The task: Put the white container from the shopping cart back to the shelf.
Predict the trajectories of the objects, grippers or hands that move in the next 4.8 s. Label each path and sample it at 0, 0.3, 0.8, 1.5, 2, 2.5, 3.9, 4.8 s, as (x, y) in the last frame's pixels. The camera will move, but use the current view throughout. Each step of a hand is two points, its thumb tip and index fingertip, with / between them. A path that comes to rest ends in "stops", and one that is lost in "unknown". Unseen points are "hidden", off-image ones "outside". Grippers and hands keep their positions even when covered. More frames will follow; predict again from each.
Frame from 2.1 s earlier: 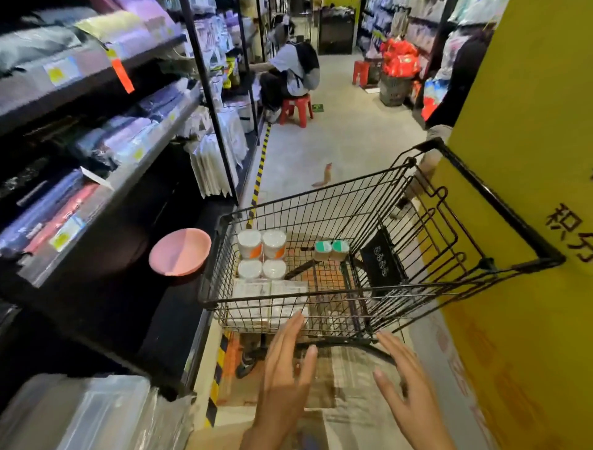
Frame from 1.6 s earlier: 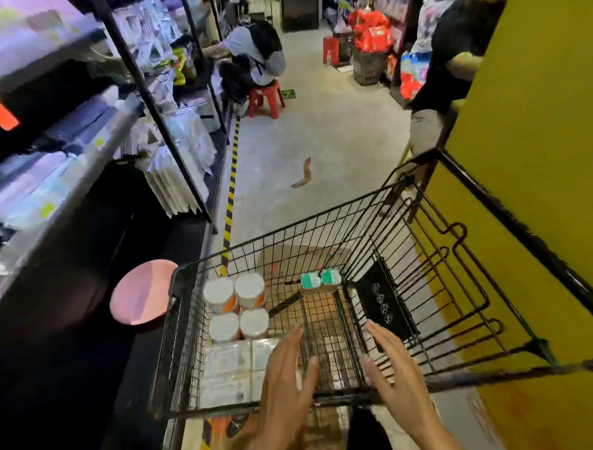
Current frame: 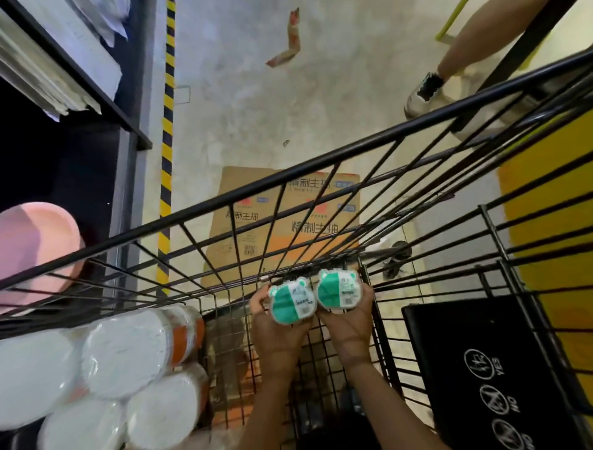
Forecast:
green-lidded toothpick container: (292, 302) (291, 312) (266, 375) hidden hidden hidden hidden hidden
left hand: (318, 313)/(273, 291) (320, 324)/(280, 296) (321, 407)/(247, 360) unknown

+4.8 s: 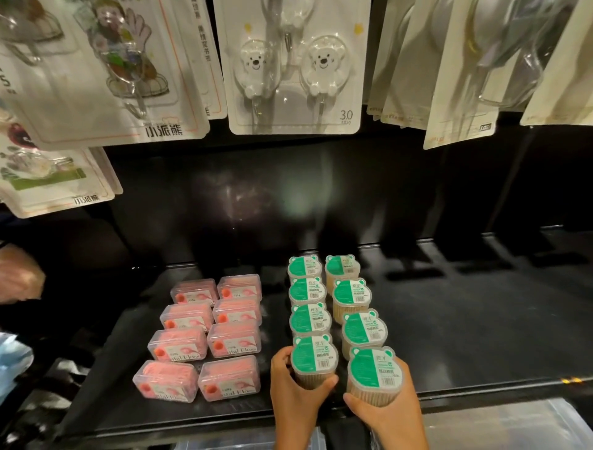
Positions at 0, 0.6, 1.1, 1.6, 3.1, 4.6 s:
green-lidded toothpick container: (375, 375) (384, 375) (376, 370) (369, 358) (369, 352) hidden
left hand: (337, 384)/(299, 348) (311, 416)/(299, 391) (301, 414)/(293, 401) (301, 413)/(296, 405) (301, 418)/(296, 402) unknown
right hand: (340, 406)/(377, 351) (355, 402)/(391, 354) (348, 395)/(385, 357) (343, 379)/(377, 344) (346, 376)/(379, 344) unknown

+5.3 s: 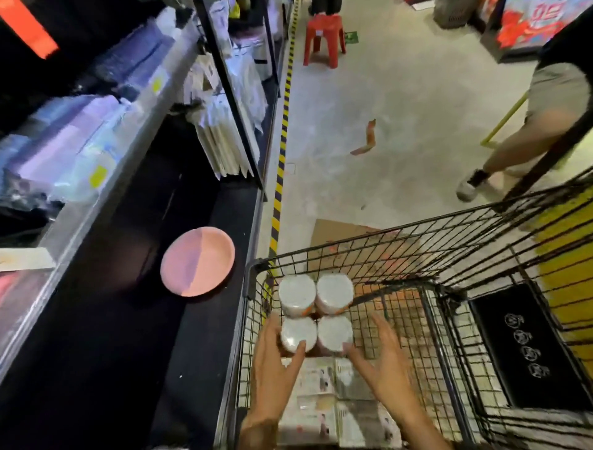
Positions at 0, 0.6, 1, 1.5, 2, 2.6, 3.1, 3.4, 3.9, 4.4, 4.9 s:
white cotton swab tub with orange label: (297, 294) (297, 293) (299, 295) (290, 322) outside hidden hidden hidden hidden hidden hidden
white cotton swab tub with orange label: (335, 292) (335, 292) (339, 291) (348, 321) outside hidden hidden hidden hidden hidden hidden
left hand: (304, 341)/(278, 309) (316, 310)/(286, 284) (316, 314)/(284, 288) (315, 344)/(275, 307) outside unknown
right hand: (339, 342)/(367, 307) (319, 318)/(343, 285) (320, 313)/(350, 284) (322, 353)/(353, 303) outside unknown

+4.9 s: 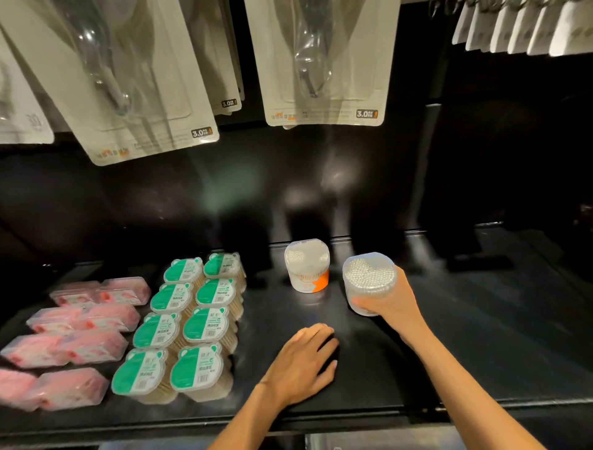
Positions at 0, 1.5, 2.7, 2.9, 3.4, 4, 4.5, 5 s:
white cotton swab tub with orange label: (370, 281) (357, 260) stops
right hand: (353, 298)/(355, 268) (369, 294)/(392, 269) unknown

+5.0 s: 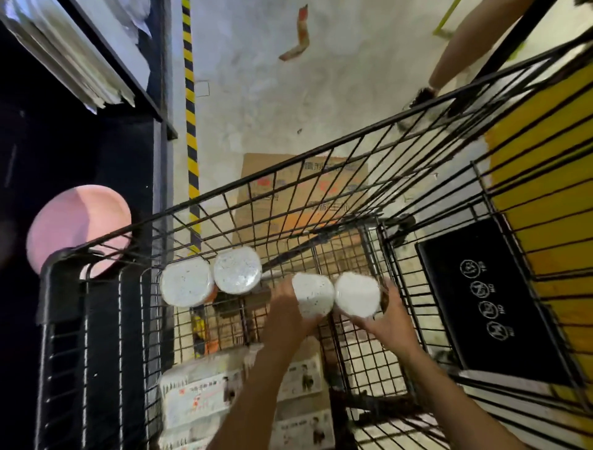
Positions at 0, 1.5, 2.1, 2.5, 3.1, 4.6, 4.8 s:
white cotton swab tub with orange label: (312, 295) (225, 304) hidden hidden hidden hidden hidden
white cotton swab tub with orange label: (358, 295) (349, 280) hidden hidden hidden hidden hidden
left hand: (327, 316)/(303, 277) (268, 366)/(206, 260) unknown
right hand: (346, 322)/(379, 278) (301, 334)/(362, 247) unknown

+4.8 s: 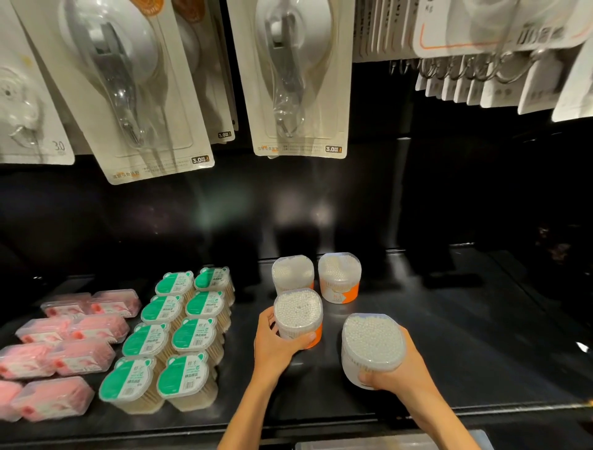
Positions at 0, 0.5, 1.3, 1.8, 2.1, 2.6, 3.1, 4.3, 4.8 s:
white cotton swab tub with orange label: (372, 347) (368, 337) (357, 331) (349, 315) (349, 316) (348, 318) (348, 318) hidden hidden
left hand: (317, 338)/(282, 304) (306, 361)/(269, 331) (331, 432)/(331, 400) (332, 441)/(336, 405) (333, 440)/(336, 406) (332, 430)/(331, 404) outside outside outside
right hand: (360, 382)/(356, 329) (354, 368)/(360, 318) (338, 359)/(371, 320) (334, 338)/(357, 303) (335, 341)/(359, 305) (374, 357)/(392, 328) outside outside outside

